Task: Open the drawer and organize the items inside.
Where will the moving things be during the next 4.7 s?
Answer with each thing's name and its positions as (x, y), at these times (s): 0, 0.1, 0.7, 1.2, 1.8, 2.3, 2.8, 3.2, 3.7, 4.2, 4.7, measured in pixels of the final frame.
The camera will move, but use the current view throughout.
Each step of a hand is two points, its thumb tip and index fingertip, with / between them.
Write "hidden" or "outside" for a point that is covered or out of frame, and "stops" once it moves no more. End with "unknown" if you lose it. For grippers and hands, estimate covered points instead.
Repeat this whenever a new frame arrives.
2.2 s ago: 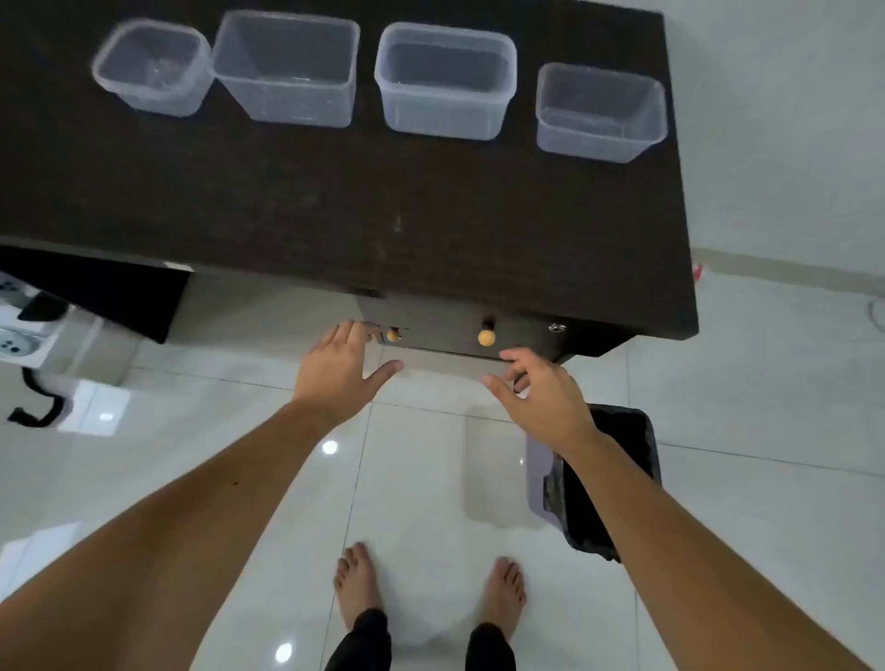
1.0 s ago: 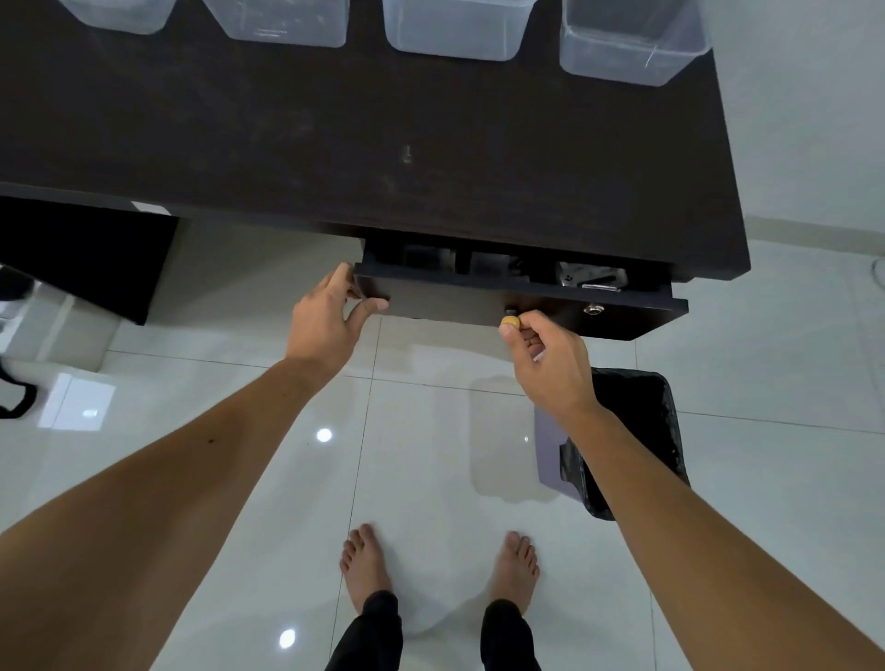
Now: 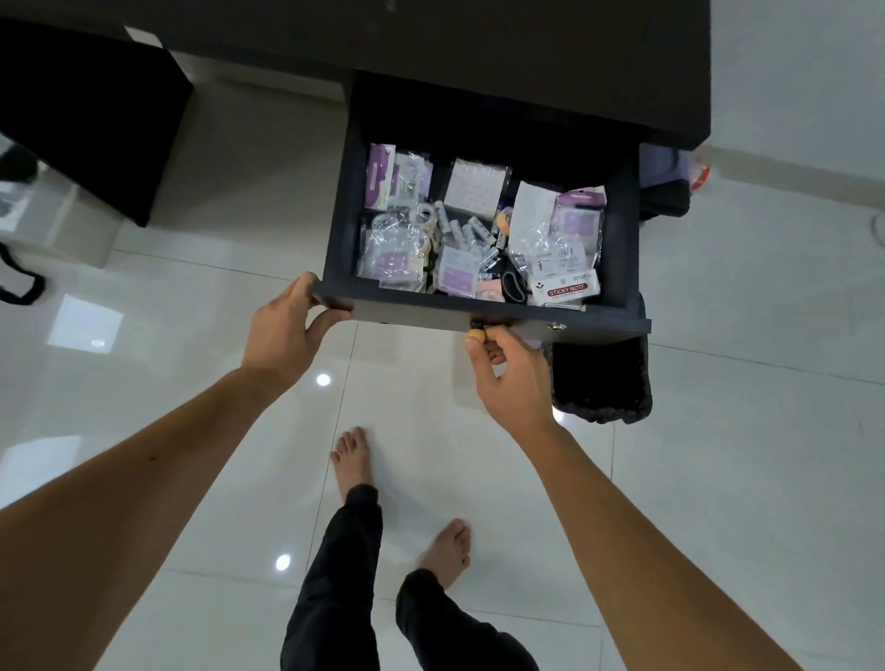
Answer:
white sticky note wrapper: (563, 281) (563, 281) (563, 281) (563, 281) (563, 281) (563, 281) (534, 307) (514, 293) (508, 291) (479, 256) (454, 244)
left hand: (347, 310)/(325, 301) (348, 317)/(326, 309) (344, 322)/(329, 308) (344, 323)/(321, 306) (417, 250)/(394, 205) (456, 280)/(462, 218) (451, 278)/(454, 254) (452, 240)/(453, 226) (444, 220)/(448, 184) (450, 201)/(460, 176) (428, 191)/(436, 137)
right hand: (476, 338)/(478, 349) (478, 344)/(481, 354) (475, 345)/(478, 346) (472, 345)/(477, 344) (548, 267)/(562, 247) (551, 268)/(563, 223) (540, 255)/(539, 250) (527, 243)/(525, 239) (522, 242)/(523, 233) (496, 203)/(500, 202) (469, 182)/(476, 194)

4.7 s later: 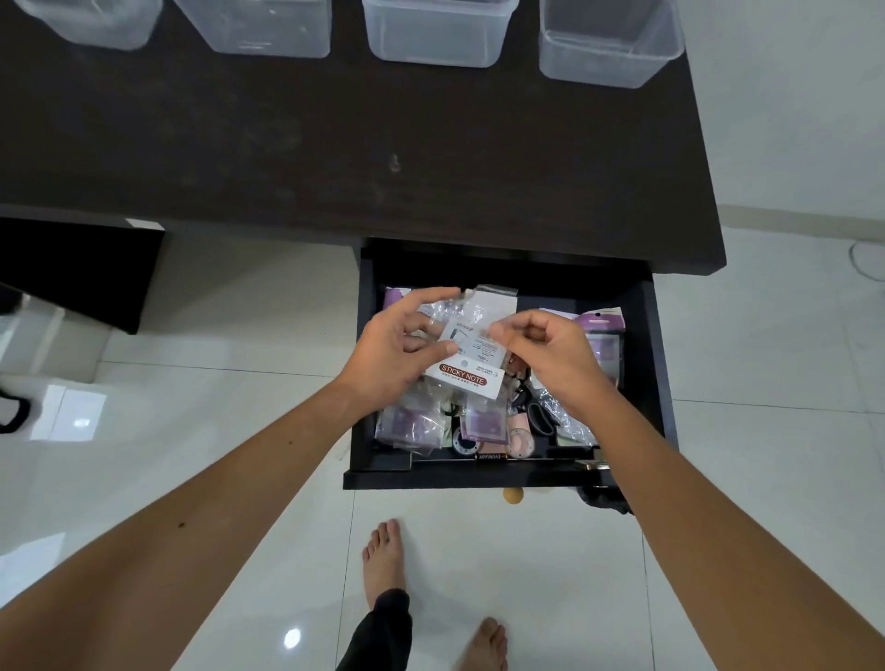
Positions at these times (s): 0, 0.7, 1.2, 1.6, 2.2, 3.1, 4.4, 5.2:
white sticky note wrapper: (469, 360) (391, 347) (393, 349) (421, 335) (498, 353) hidden hidden hidden
clear wrapper with purple and cream header: (401, 297) (401, 297) (424, 305) (490, 323) (527, 354) (461, 316) (460, 305) (471, 308)
small clear wrapper with purple label: (484, 418) (484, 418) (484, 418) (484, 418) (484, 418) (485, 421) (470, 325) (472, 332)
left hand: (451, 345)/(454, 290) (376, 342)/(370, 313) (378, 342)/(369, 324) (404, 327)/(395, 306) (488, 336)/(504, 303) (443, 320)/(467, 301) (457, 320)/(455, 303) (469, 325)/(466, 305)
right hand: (492, 331)/(497, 334) (430, 325)/(442, 291) (442, 319)/(451, 305) (515, 314)/(520, 295) (552, 345)/(560, 324) (500, 403)/(508, 391) (481, 427)/(483, 414) (505, 334)/(520, 345)

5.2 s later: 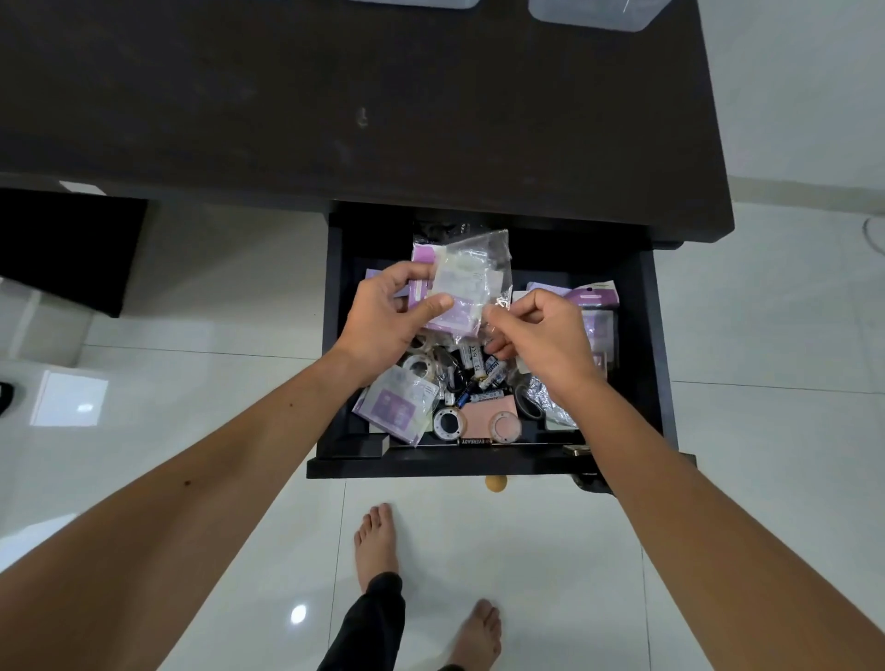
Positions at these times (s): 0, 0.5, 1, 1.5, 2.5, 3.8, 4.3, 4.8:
clear wrapper with purple and cream header: (451, 281) (434, 273) (428, 272) (433, 278) (465, 294) (459, 304) (457, 307) (448, 303)
small clear wrapper with purple label: (451, 307) (432, 298) (429, 298) hidden hidden hidden hidden hidden
clear packet with purple square: (396, 404) (396, 404) (402, 398) (504, 379) (480, 328) (461, 337) (460, 338) (452, 333)
white card and purple wrappers: (588, 313) (588, 313) (588, 313) (588, 313) (565, 324) (547, 334) (564, 301) (577, 386)
left hand: (448, 300)/(444, 278) (431, 290)/(422, 240) (419, 286)/(425, 270) (424, 291)/(440, 264) (456, 310)/(458, 273) (441, 317)/(457, 291) (436, 322)/(449, 297) (431, 318)/(444, 293)
right hand: (489, 310)/(505, 322) (444, 386)/(457, 369) (421, 383)/(443, 372) (528, 349)/(530, 340) (559, 317)/(564, 282) (531, 336)/(529, 294) (555, 283)/(567, 262) (552, 376)/(545, 323)

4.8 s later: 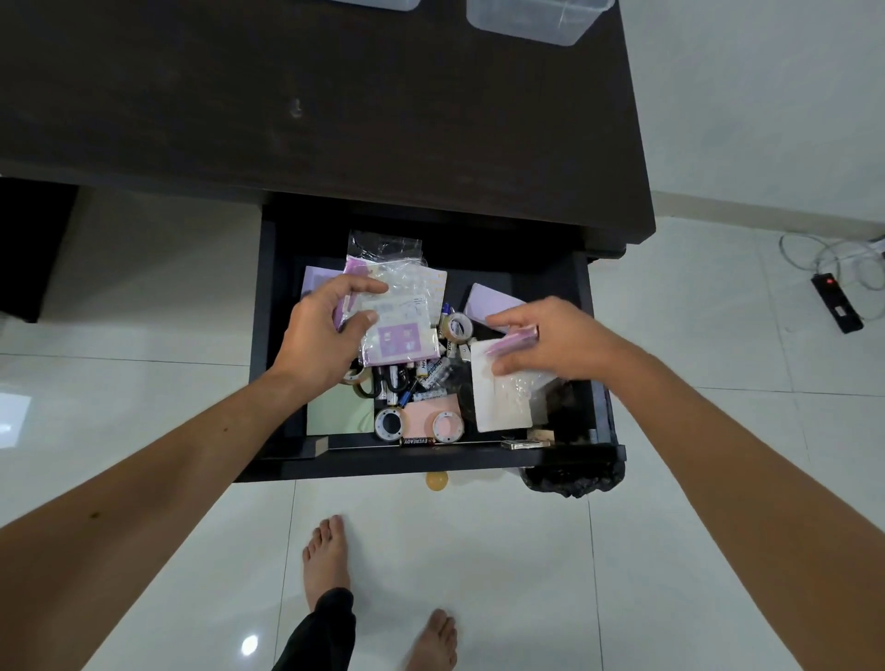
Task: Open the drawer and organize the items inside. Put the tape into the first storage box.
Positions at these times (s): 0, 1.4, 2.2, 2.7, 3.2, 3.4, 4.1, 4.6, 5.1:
clear wrapper with purple and cream header: (389, 300) (410, 291) (669, 348) (708, 406) (637, 425) (615, 425) hidden hidden hidden
clear packet with purple square: (397, 332) (418, 330) hidden hidden hidden hidden hidden hidden hidden
white card and purple wrappers: (507, 376) (534, 352) (740, 381) (791, 436) (691, 445) (664, 442) hidden hidden hidden
left hand: (372, 315)/(385, 290) (390, 304)/(405, 280) (661, 367)/(706, 278) (721, 417)/(691, 351) (634, 430)/(627, 389) (613, 429)/(603, 388) (668, 451)/(644, 394) (624, 395)/(623, 343) (370, 351)/(368, 314)
right hand: (492, 372)/(488, 322) (516, 351)/(523, 313) (705, 370)/(739, 334) (757, 423)/(790, 377) (666, 433)/(683, 399) (642, 432)/(660, 399) (679, 438)/(701, 401) (676, 406)/(686, 371) (473, 352)/(479, 321)

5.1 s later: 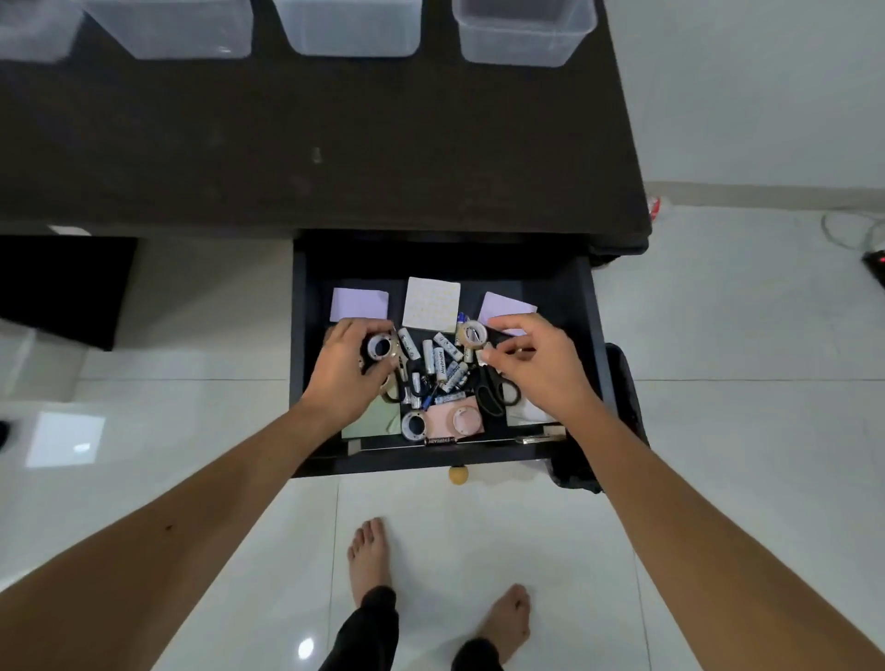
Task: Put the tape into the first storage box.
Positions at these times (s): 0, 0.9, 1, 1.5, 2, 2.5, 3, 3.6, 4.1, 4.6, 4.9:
small tape roll: (473, 333) (506, 350) (521, 355) (512, 383) (497, 400) (515, 385) (543, 355) (545, 311) hidden hidden hidden
small tape roll: (465, 419) (465, 419) (465, 419) (465, 419) (473, 427) (487, 412) (510, 369) (539, 340) hidden hidden hidden
small tape roll: (380, 346) (378, 352) (381, 353) (385, 353) (377, 374) (377, 372) (384, 378) (384, 385) (385, 406) stops
small tape roll: (547, 339) (547, 339) (547, 339) (547, 339) (547, 339) (547, 339) (547, 339) (547, 339) (549, 349) (551, 354) (554, 358)
left hand: (392, 360)/(389, 327) (385, 353)/(385, 328) (383, 351)/(390, 330) (392, 345)/(414, 346) (406, 404)/(415, 362) (410, 407)/(411, 373) (424, 393)/(413, 368) (428, 396)/(418, 393) (408, 435)/(416, 409) (409, 422)/(409, 414) (414, 425)/(410, 419)
right hand: (485, 356)/(490, 327) (497, 361)/(495, 339) (504, 368)/(506, 348) (479, 397)/(468, 386) (471, 429)/(460, 404) (481, 406)/(475, 392) (513, 370)/(494, 353) (520, 342)/(510, 333) (532, 365)/(511, 345) (531, 359)/(527, 355) (538, 362)/(525, 357)

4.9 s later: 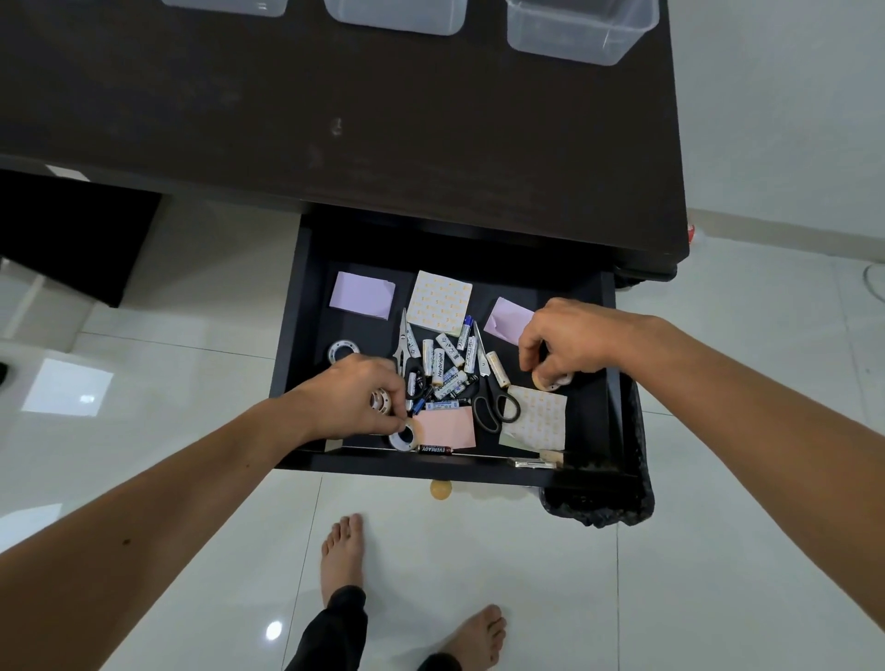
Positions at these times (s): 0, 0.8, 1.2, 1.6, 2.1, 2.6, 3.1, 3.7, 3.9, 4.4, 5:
small tape roll: hidden (533, 335) (533, 337) (532, 338) (531, 341) (542, 367) (541, 364) (446, 353) (411, 350) (381, 347) (384, 349)
small tape roll: hidden (485, 354) (452, 360) (450, 360) (494, 354) (515, 375) (512, 378) (413, 367) (382, 366) (354, 362) (357, 371)
small tape roll: (405, 434) (428, 374) (430, 359) (430, 356) (443, 352) (433, 337) (425, 335) (356, 317) (325, 312) (300, 305) (296, 312)
small tape roll: (378, 401) (382, 363) (381, 358) (380, 358) (384, 352) (374, 340) (362, 342) (281, 330) (248, 327) (221, 323) (218, 331)
small tape roll: (548, 378) (505, 369) (471, 374) (465, 371) (507, 374) (508, 366) (503, 371) hidden hidden hidden hidden
left hand: (401, 428)/(399, 420) (417, 366)/(426, 358) (427, 361)/(429, 350) (428, 362)/(433, 340) (430, 352)/(440, 336) (419, 339)/(427, 323) (409, 339)/(417, 321) (333, 323)/(344, 302) (302, 318)/(313, 295) (275, 315)/(287, 291) (271, 322)/(283, 298)
right hand: (544, 379)/(531, 372) (489, 349)/(482, 335) (455, 356)/(455, 347) (453, 354)/(455, 344) (492, 345)/(482, 328) (516, 374)/(507, 350) (516, 377)/(509, 363) (411, 368)/(405, 351) (381, 365)/(371, 348) (351, 359)/(348, 334) (355, 368)/(353, 340)

